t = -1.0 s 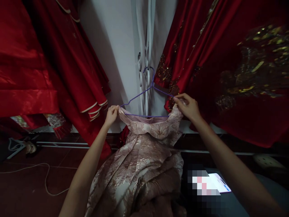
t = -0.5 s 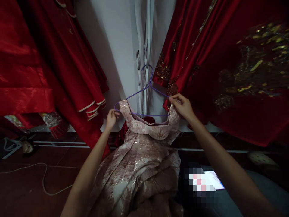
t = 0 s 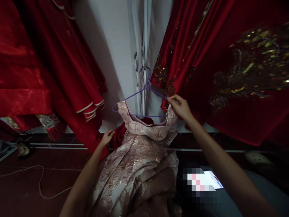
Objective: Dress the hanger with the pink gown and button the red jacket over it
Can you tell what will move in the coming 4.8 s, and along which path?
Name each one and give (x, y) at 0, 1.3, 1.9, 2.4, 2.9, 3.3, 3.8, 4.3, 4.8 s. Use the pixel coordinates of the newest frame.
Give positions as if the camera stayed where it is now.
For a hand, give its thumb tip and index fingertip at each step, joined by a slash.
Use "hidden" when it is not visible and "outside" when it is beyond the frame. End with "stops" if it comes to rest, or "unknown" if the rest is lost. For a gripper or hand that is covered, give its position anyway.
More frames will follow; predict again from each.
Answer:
pink brocade gown: (139, 162) (139, 170) (139, 173) (142, 171) (137, 166) (140, 173) stops
red jacket with jeweled clasps: (118, 135) (124, 122) (124, 123) (134, 112) (146, 108) (150, 115) (145, 117) stops
purple wire hanger: (146, 96) (146, 98) (145, 98) (147, 99) (144, 97) (147, 92) (145, 90) stops
left hand: (115, 131)/(116, 132) (134, 98)/(132, 96) (133, 101)/(129, 98) (131, 101)/(131, 100) (129, 102)/(127, 98) (133, 104)/(130, 100) (138, 108)/(137, 106) (141, 121)/(140, 118) (141, 121)/(139, 120)
right hand: (169, 100)/(168, 101) (151, 107)/(151, 112) unknown

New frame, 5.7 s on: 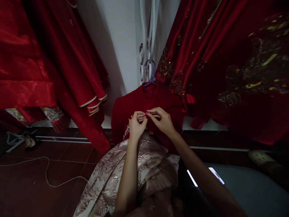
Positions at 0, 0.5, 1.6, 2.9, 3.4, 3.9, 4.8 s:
left hand: (147, 118)/(145, 115) (148, 118)/(148, 113) (147, 119)/(149, 114) (139, 123)/(137, 123) (140, 129)/(141, 127) (140, 128)/(141, 128) (133, 123)/(132, 119)
right hand: (150, 115)/(147, 112) (152, 115)/(150, 112) (152, 119)/(158, 112) (151, 134)/(151, 122) (141, 131)/(147, 125) (142, 129)/(146, 128) (138, 121)/(139, 120)

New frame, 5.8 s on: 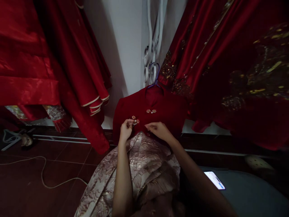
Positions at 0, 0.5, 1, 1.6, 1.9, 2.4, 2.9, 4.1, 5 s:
left hand: (132, 124)/(134, 122) (133, 136)/(129, 125) (136, 132)/(130, 121) (142, 137)/(141, 133) (139, 141)/(142, 134) (144, 141)/(145, 139) (144, 139)/(145, 138) (142, 139)/(140, 136) (142, 140)/(142, 138)
right hand: (147, 127)/(144, 127) (150, 134)/(147, 132) (149, 136)/(148, 134) (148, 133)/(150, 132) (150, 132)/(150, 130) (148, 137)/(148, 135) (147, 136)/(147, 134) (153, 132)/(152, 130) (150, 136)/(149, 134)

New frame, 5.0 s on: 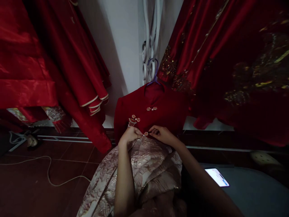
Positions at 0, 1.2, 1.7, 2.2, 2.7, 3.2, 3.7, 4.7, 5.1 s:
left hand: (143, 139)/(143, 137) (145, 137)/(142, 135) (143, 137)/(141, 136) (146, 137)/(140, 136) (145, 137)/(140, 136) (136, 120)/(138, 120) (136, 120)/(138, 118) (154, 113)/(152, 111) (155, 112)/(156, 111)
right hand: (151, 134)/(149, 133) (152, 135)/(151, 133) (148, 135)/(146, 134) (147, 136)/(146, 134) (147, 137)/(146, 134) (151, 139)/(150, 137) (149, 141)/(149, 138) (164, 147)/(161, 144) (166, 144)/(163, 143)

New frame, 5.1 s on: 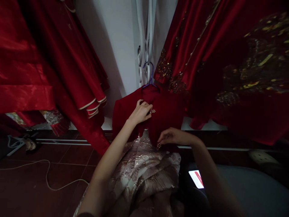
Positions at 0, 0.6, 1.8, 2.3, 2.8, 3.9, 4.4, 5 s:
pink brocade gown: (142, 169) (142, 169) (143, 162) (144, 161) (142, 167) (145, 164) (145, 165) (142, 162)
red jacket with jeweled clasps: (149, 116) (150, 117) (121, 132) stops
purple wire hanger: (150, 86) (150, 86) (150, 86) (150, 86) (150, 86) (150, 86) (150, 95) (151, 94)
left hand: (151, 114)/(153, 112) (141, 106)/(141, 97) (128, 108)/(127, 100) (119, 101)/(119, 108) (148, 122)/(145, 121) (154, 125)/(151, 124) (150, 121)/(149, 122) (112, 111)/(113, 114)
right hand: (162, 145)/(159, 144) (150, 97)/(158, 93) (182, 98)/(180, 97) (187, 97)/(186, 96) (172, 117)/(171, 117) (178, 100)/(178, 100) (173, 98)/(173, 98) (177, 95)/(177, 95)

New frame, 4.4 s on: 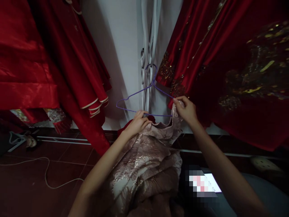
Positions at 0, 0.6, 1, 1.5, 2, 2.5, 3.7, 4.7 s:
red jacket with jeweled clasps: (126, 128) (126, 128) (126, 128) (126, 128) (124, 131) (119, 126) (134, 117) (135, 115)
left hand: (151, 123)/(150, 123) (114, 111)/(114, 114) (115, 111)/(115, 112) (127, 99)/(125, 100) (125, 126)/(121, 120) (114, 109)/(116, 111) (149, 91)/(146, 91) (139, 99)/(135, 100)
right hand: (176, 100)/(175, 101) (180, 98)/(179, 98) (180, 98)/(180, 98) (178, 99)/(178, 100) (176, 99)/(176, 100) (175, 100)/(176, 101) (177, 97)/(176, 104) (169, 103)/(167, 101)

